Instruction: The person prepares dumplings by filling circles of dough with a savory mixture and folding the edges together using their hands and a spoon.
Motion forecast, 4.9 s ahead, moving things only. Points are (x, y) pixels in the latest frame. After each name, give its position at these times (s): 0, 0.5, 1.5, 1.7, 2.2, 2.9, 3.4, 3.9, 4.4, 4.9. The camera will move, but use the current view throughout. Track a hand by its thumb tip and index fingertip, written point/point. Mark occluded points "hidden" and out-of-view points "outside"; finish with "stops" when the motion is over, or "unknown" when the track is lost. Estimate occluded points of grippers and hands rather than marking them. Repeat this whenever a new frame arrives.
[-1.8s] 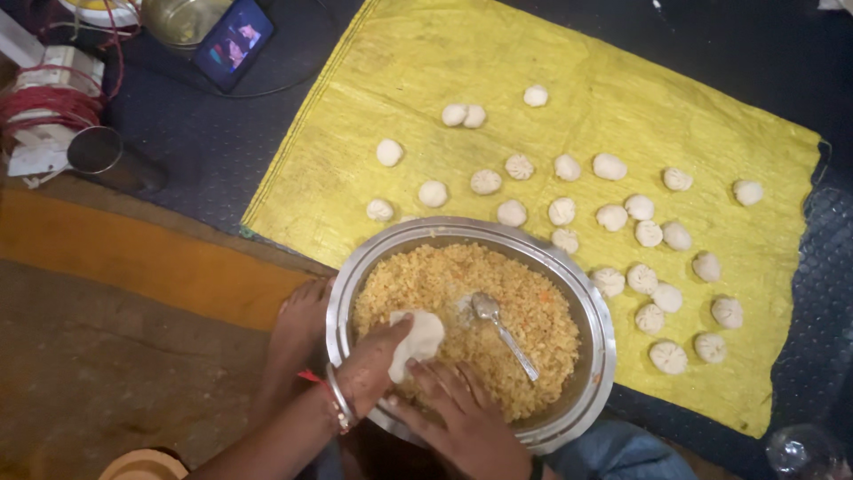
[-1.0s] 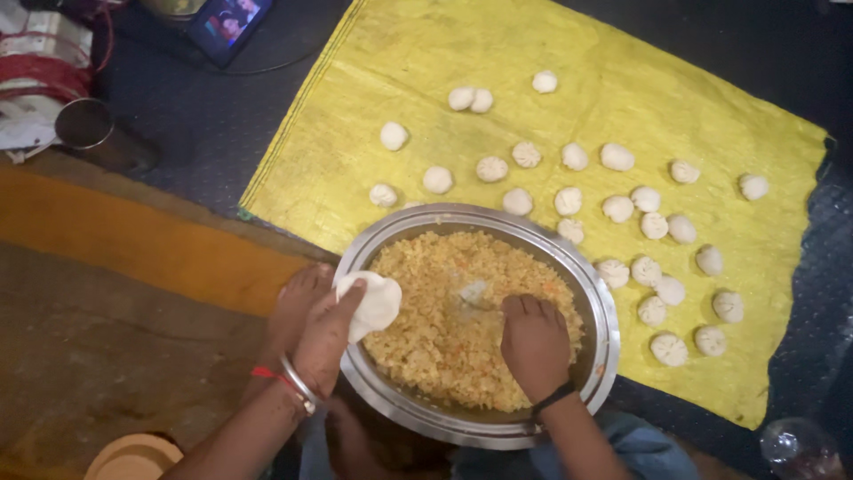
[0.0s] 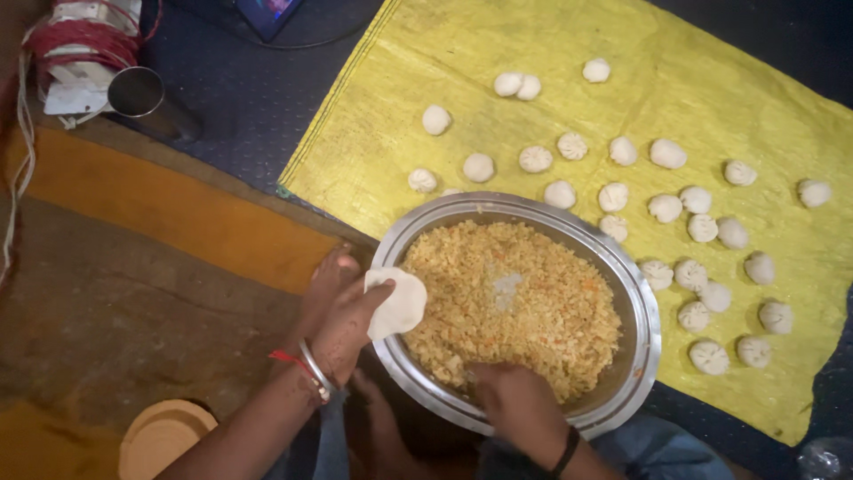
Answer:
metal spoon: (467, 373) (509, 337) (461, 312) (501, 308) (492, 327) (481, 348) (453, 304) (508, 283) (500, 297) (500, 297)
white dough wrapper / dumpling: (396, 301) (424, 297) (450, 302) (445, 306) (413, 303) (410, 300) (433, 296) (418, 304) (431, 332) (436, 326)
left hand: (376, 279)/(360, 257) (416, 280)/(410, 280) (424, 264)/(457, 275) (426, 274)/(454, 281) (400, 281)/(410, 276) (395, 274)/(410, 270) (420, 272)/(439, 272) (406, 271)/(431, 273) (443, 314)/(457, 314) (448, 310)/(453, 307)
right hand: (486, 389)/(469, 370) (519, 348)/(512, 335) (486, 357)/(473, 313) (508, 341)/(500, 304) (519, 386)/(496, 366) (509, 360)/(489, 351) (485, 343)/(469, 308) (532, 319)/(519, 287) (469, 341)/(466, 319) (477, 332)/(478, 323)

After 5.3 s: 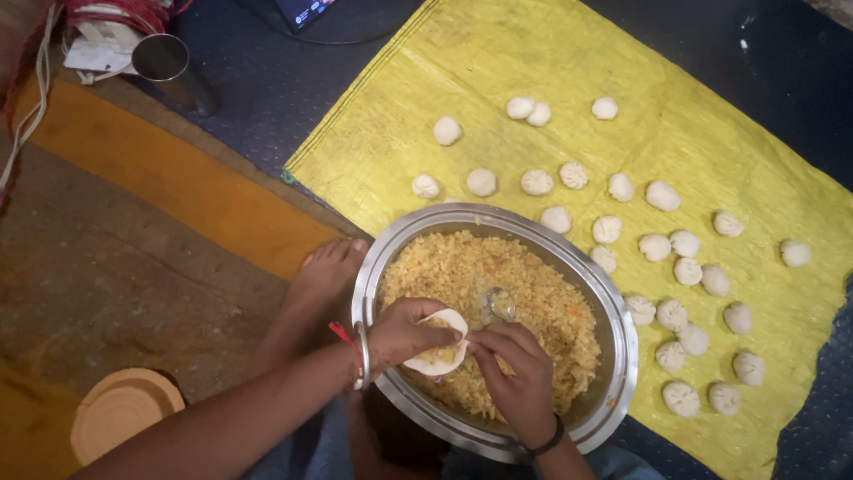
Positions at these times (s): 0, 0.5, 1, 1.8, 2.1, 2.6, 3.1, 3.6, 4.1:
white dough wrapper / dumpling: (437, 343) (432, 354) (440, 351) (442, 345) (445, 346) (450, 342) (450, 346) (456, 335) (461, 343)
right hand: (473, 344)/(474, 334) (465, 357)/(461, 342) (467, 349)/(475, 327) (467, 354)/(467, 343) (460, 354)/(464, 344) (454, 352)/(468, 340) (462, 356)/(463, 345) (468, 348)/(478, 344) (467, 351)/(487, 324)

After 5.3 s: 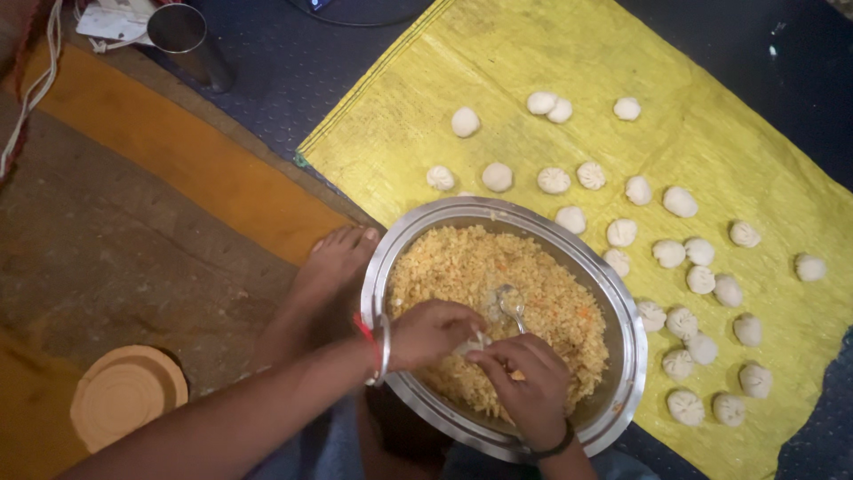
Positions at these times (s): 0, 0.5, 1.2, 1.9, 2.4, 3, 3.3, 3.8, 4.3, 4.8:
white dough wrapper / dumpling: (472, 343) (477, 355) (474, 354) (472, 359) (461, 336) (557, 325) (684, 230) (670, 164) stops
left hand: (472, 331)/(480, 335) (478, 342)/(491, 344) (483, 337)/(491, 342) (478, 343)/(486, 346) (468, 338)/(480, 322) (456, 323)/(465, 284) (428, 320)/(442, 297) (420, 301)/(426, 291) (397, 263)/(409, 253) (392, 266)/(399, 255)
right hand: (473, 355)/(486, 352) (469, 366)/(492, 345) (466, 366)/(483, 357) (479, 355)/(511, 300) (520, 335)/(519, 302) (638, 310)/(593, 300) (820, 248)/(743, 231) (655, 422)/(659, 405) (596, 431)/(604, 415) (644, 427)/(643, 414)

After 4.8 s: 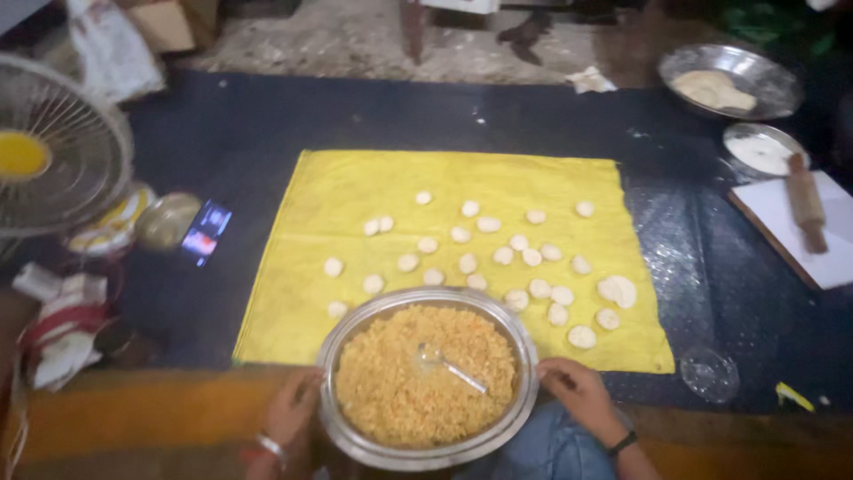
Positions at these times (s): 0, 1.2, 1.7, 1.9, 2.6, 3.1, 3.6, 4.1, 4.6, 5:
metal spoon: (449, 367) (449, 367) (449, 367) (449, 367) (449, 367) (449, 367) (449, 367) (449, 367) (449, 367) (427, 366)
white dough wrapper / dumpling: (621, 291) (526, 308) (419, 402) (410, 387) (411, 370) (391, 378) (405, 389) (400, 367) (379, 391) (359, 380)
left hand: (317, 382)/(320, 371) (367, 378)/(374, 363) (413, 411)/(413, 386) (413, 403)/(412, 390) (386, 363)/(392, 365) (393, 363)/(394, 361) (393, 359)/(395, 361) (363, 361)/(395, 372) (359, 368)/(378, 362) (352, 360)/(358, 351)
right hand: (544, 373)/(539, 366) (548, 291)/(536, 285) (412, 390)/(405, 389) (413, 387)/(401, 373) (435, 353)/(425, 353) (410, 375)/(395, 374) (421, 360)/(407, 358) (401, 390)/(396, 381) (385, 471)/(374, 421) (440, 383)/(440, 375)

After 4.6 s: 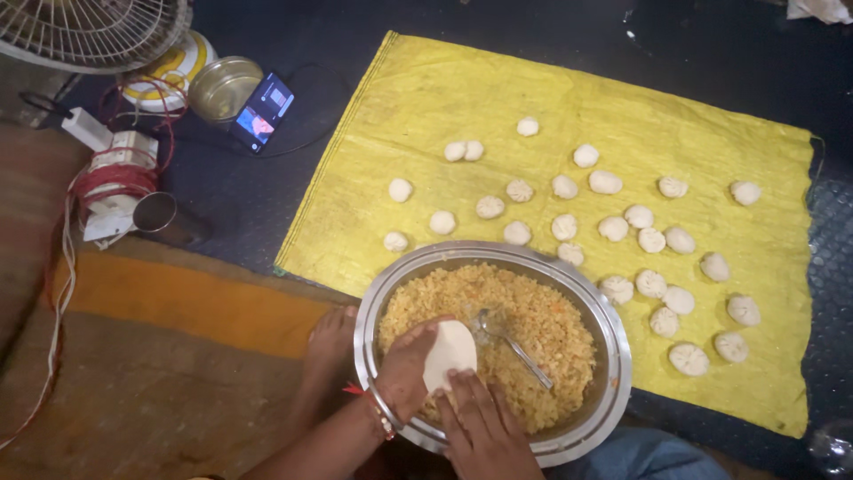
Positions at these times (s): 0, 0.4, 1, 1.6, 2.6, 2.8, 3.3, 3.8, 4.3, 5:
metal spoon: (513, 347) (510, 341) (490, 340) hidden (496, 352) (499, 352) (495, 352) (499, 349) (494, 352) (549, 352)
white dough wrapper / dumpling: (450, 356) (430, 337) (423, 313) (460, 331) (462, 349) (465, 347) (468, 341) (472, 347) (467, 349) (455, 345)
left hand: (433, 326)/(454, 323) (427, 317)/(435, 306) (404, 292)/(429, 281) (442, 305)/(470, 285) (460, 326)/(466, 318) (468, 328)/(466, 320) (482, 341)/(474, 323) (480, 331)/(482, 320) (476, 338)/(478, 328) (454, 318)/(467, 318)
right hand: (445, 449)/(442, 396) (521, 363)/(521, 352) (507, 358)/(499, 340) (488, 373)/(482, 363) (510, 363)/(503, 350) (512, 366)/(504, 351) (512, 367)/(504, 355) (516, 365)/(508, 353) (512, 365)/(506, 357) (569, 366)/(564, 352)

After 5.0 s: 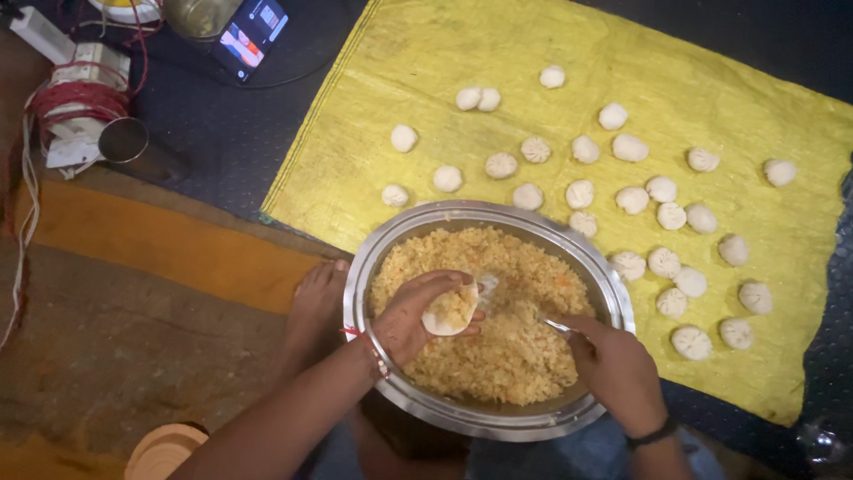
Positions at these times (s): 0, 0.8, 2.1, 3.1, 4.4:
metal spoon: (552, 324) (576, 320) stops
white dough wrapper / dumpling: (452, 308) (465, 341) (472, 324) (490, 327) (492, 323)
left hand: (453, 280)/(466, 281) (483, 336)/(489, 315) (483, 325)/(487, 313) (482, 321)/(497, 313) (498, 322)/(506, 325)
right hand: (567, 337)/(562, 322) (504, 351)/(493, 322) (501, 333)/(502, 320) (496, 333)/(506, 313) (497, 340)/(502, 324)

